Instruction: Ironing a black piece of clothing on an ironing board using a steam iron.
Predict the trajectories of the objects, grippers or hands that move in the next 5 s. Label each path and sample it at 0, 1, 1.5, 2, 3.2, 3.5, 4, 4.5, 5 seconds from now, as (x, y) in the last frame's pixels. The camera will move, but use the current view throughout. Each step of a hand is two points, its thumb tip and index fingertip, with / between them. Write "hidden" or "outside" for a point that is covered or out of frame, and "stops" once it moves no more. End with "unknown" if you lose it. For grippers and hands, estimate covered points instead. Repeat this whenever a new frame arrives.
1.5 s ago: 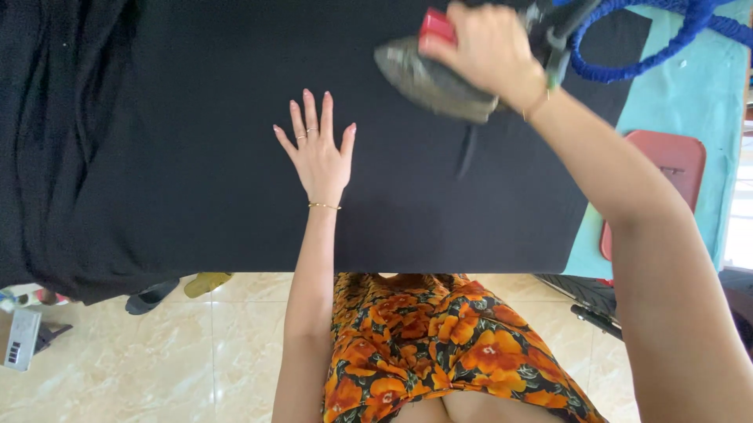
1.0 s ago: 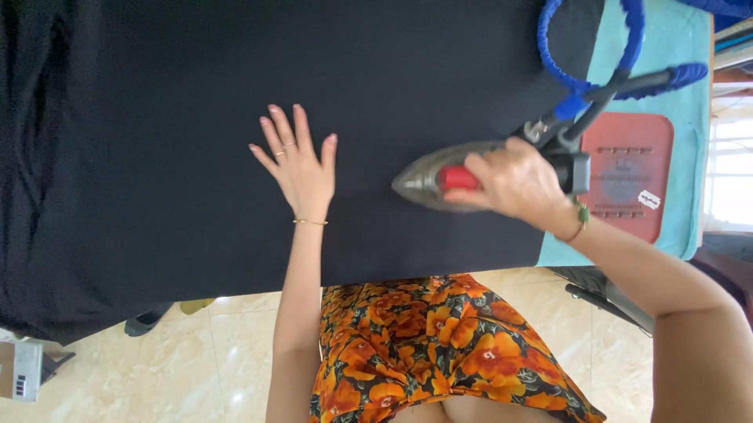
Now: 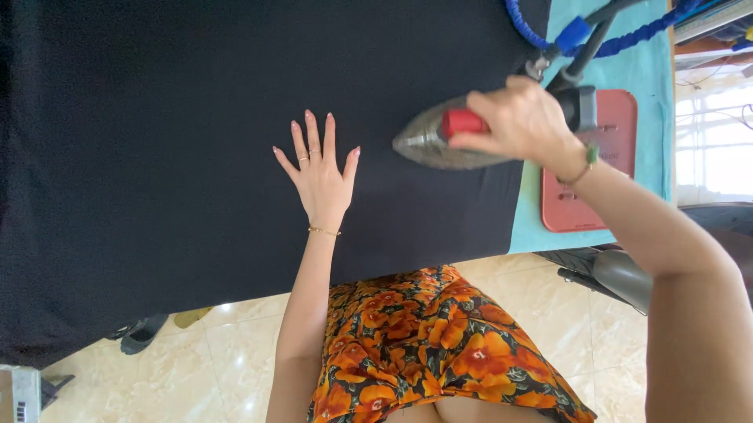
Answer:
steam iron with red handle: (485, 132) (487, 26) (467, 25) (445, 24) (410, 19) (454, 140) (488, 69) (470, 129) (453, 188)
left hand: (358, 149)/(330, 116) (359, 146)/(334, 113) (359, 130)/(334, 96) (354, 124)/(332, 96) (349, 116)/(331, 93) (348, 118)/(326, 93) (352, 120)/(327, 92) (349, 131)/(319, 98) (275, 185)/(237, 166)
right hand: (453, 144)/(492, 115) outside unknown

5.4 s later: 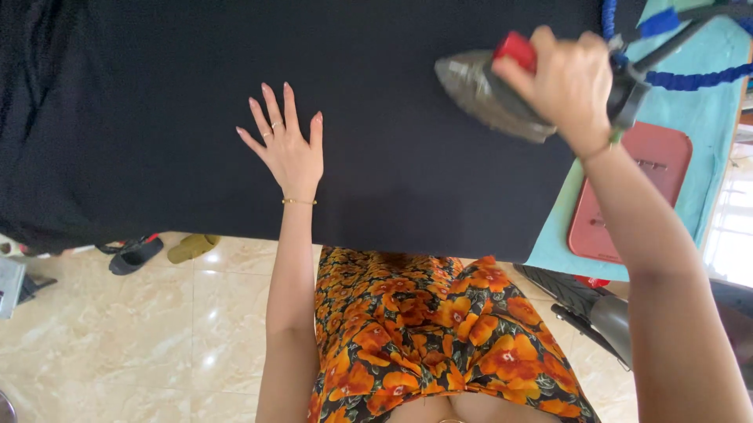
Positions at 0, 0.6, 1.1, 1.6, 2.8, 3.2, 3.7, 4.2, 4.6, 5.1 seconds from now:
steam iron with red handle: (526, 85) (496, 121) (411, 93) (396, 13) (334, 5) (310, 112) (301, 20) outside (291, 96) outside
left hand: (318, 116)/(286, 87) (223, 134)/(187, 116) (223, 101)/(185, 78) (199, 73)/(160, 46) (180, 24)/outside (205, 91)/(171, 56) (181, 84)/(143, 55) (178, 76)/(137, 47) (176, 74)/(135, 45) (174, 68)/(132, 39)
right hand: (501, 75)/(542, 65) (466, 130)/(502, 106) (375, 89)/(412, 72) outside outside (272, 114)/(308, 101) outside outside (244, 88)/(283, 71) outside

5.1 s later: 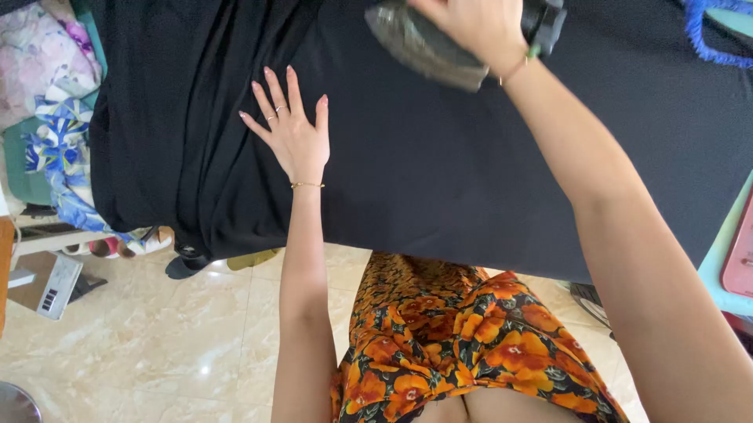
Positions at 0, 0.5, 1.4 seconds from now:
steam iron with red handle: (451, 33) (460, 98) (495, 54)
right hand: (411, 24)/(441, 5) (417, 80)/(458, 67) (464, 30)/(475, 10)

